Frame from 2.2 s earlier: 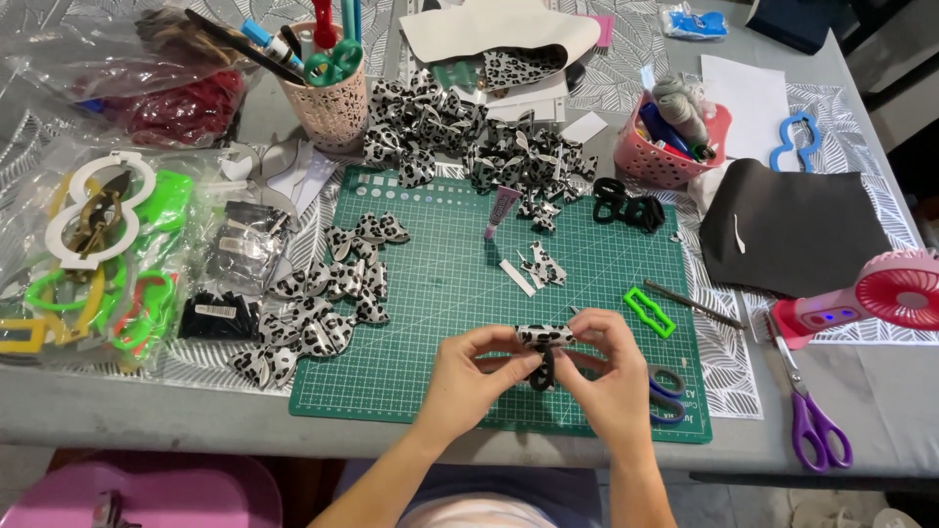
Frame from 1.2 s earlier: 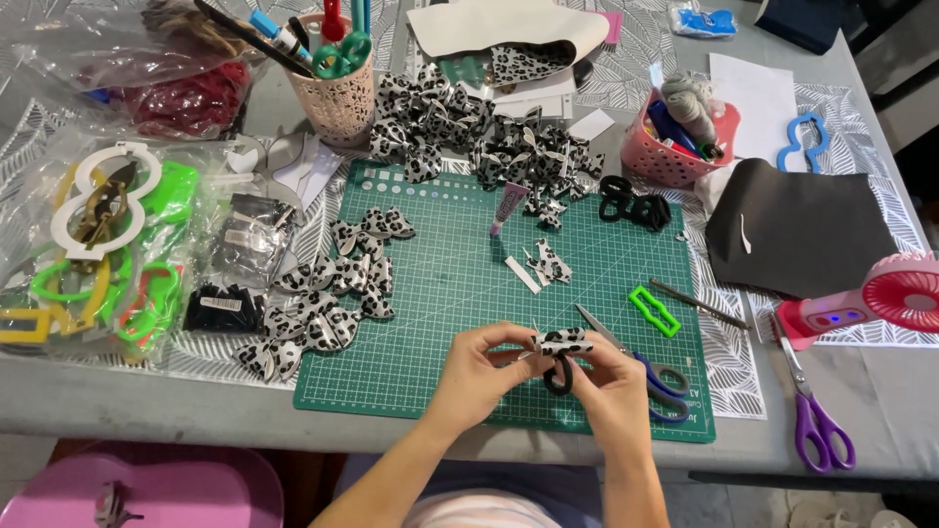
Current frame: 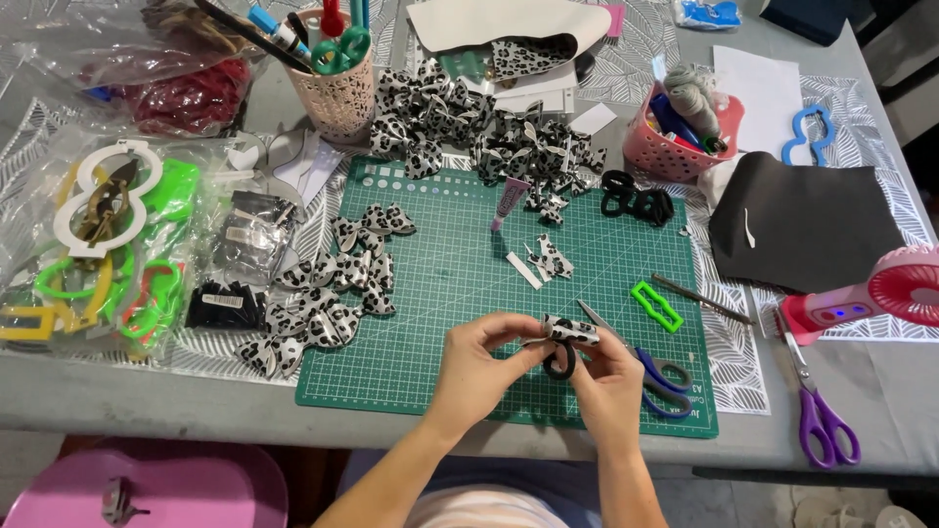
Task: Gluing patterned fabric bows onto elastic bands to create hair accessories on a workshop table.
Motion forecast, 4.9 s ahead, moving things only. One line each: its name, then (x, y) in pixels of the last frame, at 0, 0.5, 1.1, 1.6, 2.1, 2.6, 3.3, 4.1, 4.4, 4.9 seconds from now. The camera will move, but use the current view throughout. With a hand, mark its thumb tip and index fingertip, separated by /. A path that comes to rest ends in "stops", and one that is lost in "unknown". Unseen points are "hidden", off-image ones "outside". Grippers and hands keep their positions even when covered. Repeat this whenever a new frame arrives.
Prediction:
leopard-print bow with black elastic band: (566, 342) (580, 339) (578, 342) (573, 327) (565, 336) (553, 320) (559, 321) (559, 326) (565, 333) (556, 303)
left hand: (552, 347)/(547, 332) (559, 349)/(562, 335) (567, 353)/(561, 347) (571, 377)/(562, 339) (546, 334)/(548, 314) (552, 322)/(553, 309) (556, 327)/(555, 314) (556, 336)/(555, 322) (566, 342)/(567, 325) (557, 307)/(544, 325)
right hand: (558, 349)/(561, 328) (565, 348)/(589, 320) (566, 351)/(595, 338) (569, 349)/(593, 330) (565, 338)/(587, 317) (560, 331)/(586, 297) (560, 331)/(606, 312) (561, 334)/(608, 335) (571, 334)/(610, 327) (664, 402)/(658, 380)

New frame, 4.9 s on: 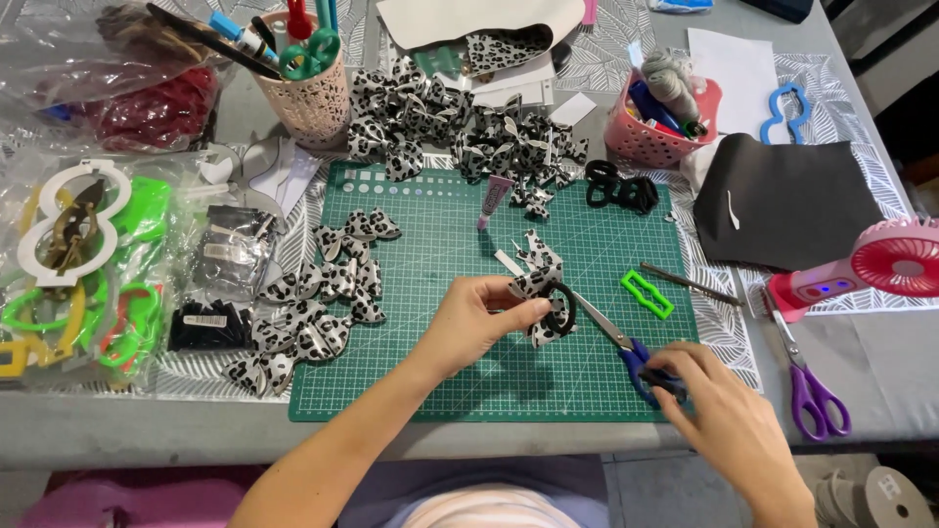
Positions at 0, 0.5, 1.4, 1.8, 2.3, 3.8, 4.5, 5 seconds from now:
leopard-print bow with black elastic band: (544, 302) (547, 281) (573, 303) (580, 302) (581, 299) (506, 288) (500, 282) (497, 277)
blue-handled scissors: (631, 352) (654, 356) (599, 372) (601, 369) (604, 364) (631, 333) (595, 339) (595, 339)
tiny white fabric offcut: hidden hidden hidden hidden hidden (556, 303) (551, 303) (671, 216)
left hand: (545, 306)/(533, 325) (551, 287)/(545, 301) (584, 313)/(575, 325) (590, 312)/(583, 322) (592, 309)/(582, 318) (509, 296)/(509, 282) (503, 290)/(502, 277) (503, 286)/(500, 274)
right hand: (657, 392)/(650, 370) (665, 407)/(655, 345) (582, 412)/(590, 393) (587, 398)/(569, 337) (582, 388)/(579, 374) (632, 392)/(644, 351) (554, 309)/(561, 300) (680, 225)/(686, 208)

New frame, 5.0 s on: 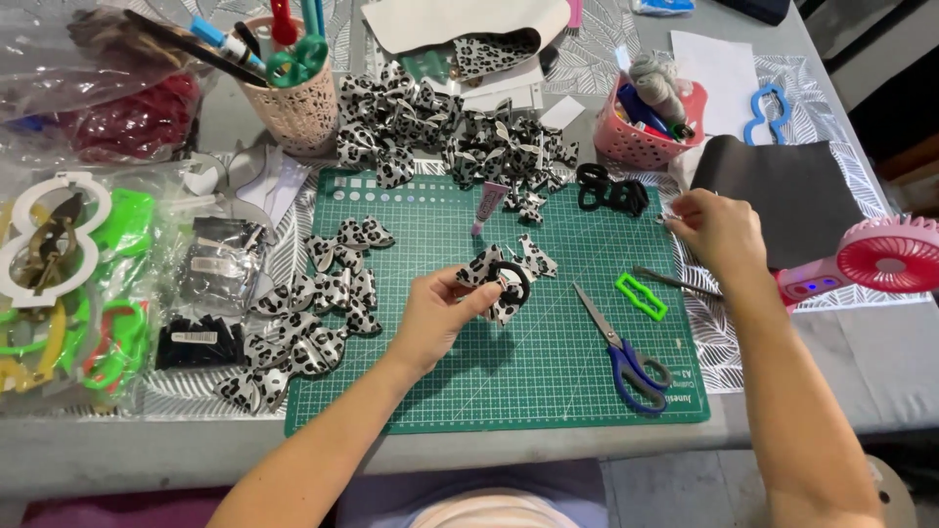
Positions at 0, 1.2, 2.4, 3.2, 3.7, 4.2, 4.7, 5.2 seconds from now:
leopard-print bow with black elastic band: (496, 283) (460, 253) (520, 370) (523, 383) (522, 387) (523, 387) (520, 385) (483, 339)
pink glue tube: (489, 204) (532, 181) (627, 348) (627, 359) (631, 366) (636, 370) (633, 368) (650, 348)
left hand: (502, 293)/(499, 279) (467, 261)/(465, 255) (537, 385)/(521, 365) (521, 379)/(520, 368) (517, 383)/(519, 373) (517, 383)/(517, 373) (517, 384)/(515, 368) (487, 345)/(485, 332)
right hand: (672, 227)/(677, 211) (515, 200)/(523, 180) (667, 337)/(650, 328) (668, 344)/(649, 342) (672, 354)/(654, 346) (682, 358)/(665, 349) (676, 356)/(659, 350) (703, 338)/(684, 325)

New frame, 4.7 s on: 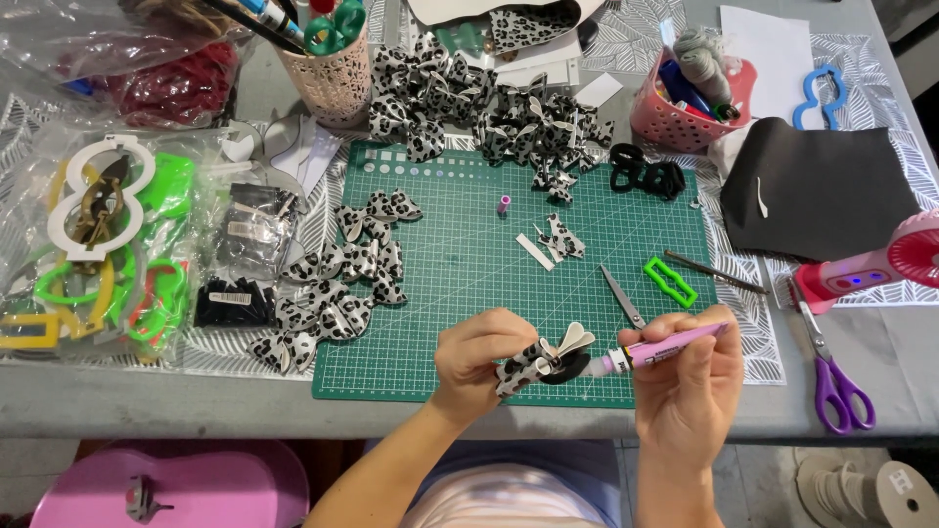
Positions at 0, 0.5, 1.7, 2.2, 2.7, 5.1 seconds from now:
leopard-print bow with black elastic band: (541, 362) (505, 315) (465, 276) (479, 277) (521, 290) (539, 280)
pink glue tube: (659, 351) (679, 331) (512, 180) stops
left hand: (538, 360)/(536, 345) (510, 322)/(508, 308) (461, 290)/(460, 280) (470, 290)/(471, 283) (529, 298)/(529, 282) (539, 287)/(551, 275)
right hand: (705, 341)/(687, 334) (735, 323)/(715, 310) (508, 181)/(509, 164) (500, 194)/(507, 159) (554, 321)/(574, 240) unknown

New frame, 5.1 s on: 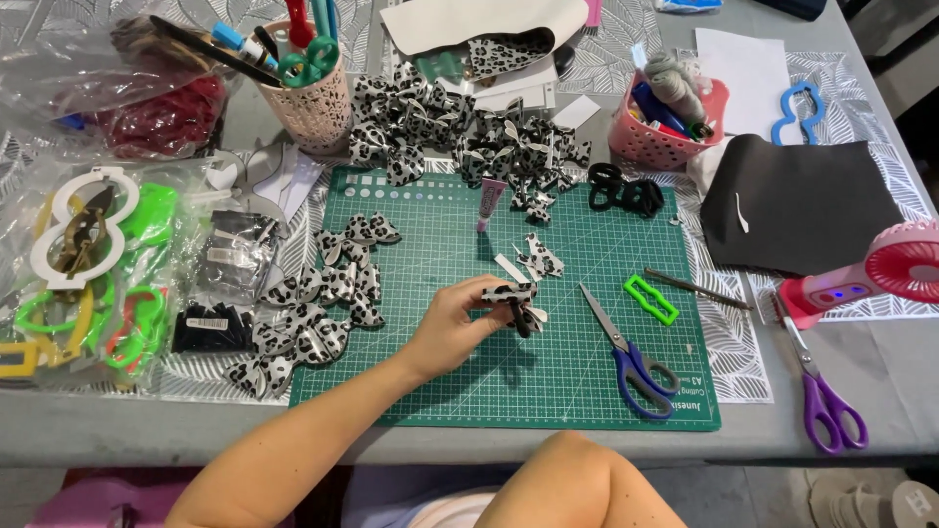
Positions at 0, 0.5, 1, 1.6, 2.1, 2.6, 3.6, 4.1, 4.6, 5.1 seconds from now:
leopard-print bow with black elastic band: (515, 305) (510, 297) (484, 272) (489, 273) (488, 272) (489, 272) (492, 274) stops
thin curved white scrap: (741, 214) (741, 214) (741, 214) (741, 214) (741, 214) (741, 214) (736, 208) (696, 186) (681, 222) (681, 222)
leopard-print fabric scrap: (547, 261) (547, 261) (547, 261) hidden hidden (575, 239) hidden hidden hidden hidden
left hand: (514, 313)/(527, 300) (512, 303)/(522, 291) (490, 278)/(499, 263) (492, 276)/(497, 259) (494, 276)/(500, 262) (494, 276)/(498, 260) (494, 282)/(501, 266) stops

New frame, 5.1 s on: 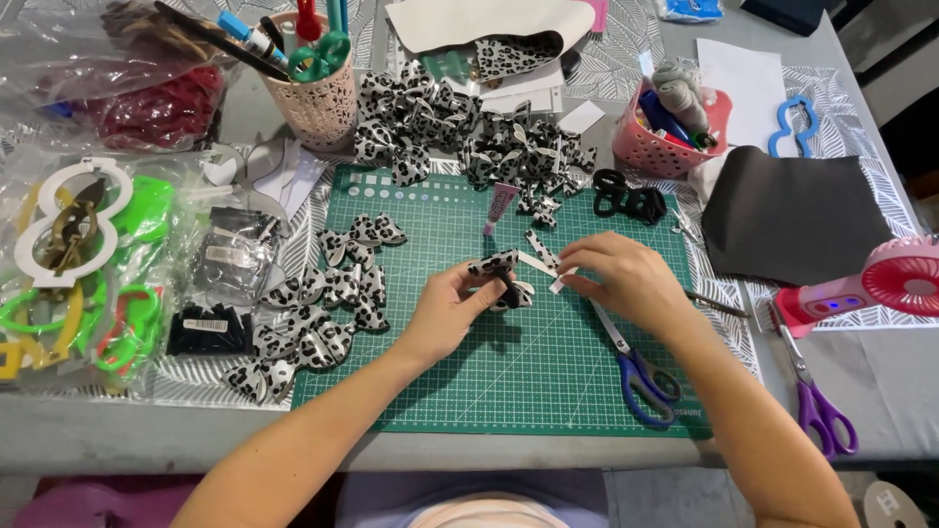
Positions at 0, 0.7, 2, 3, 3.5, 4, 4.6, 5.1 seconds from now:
right hand: (565, 277)/(564, 272) (593, 274)/(589, 270) (592, 295)/(592, 282) unknown

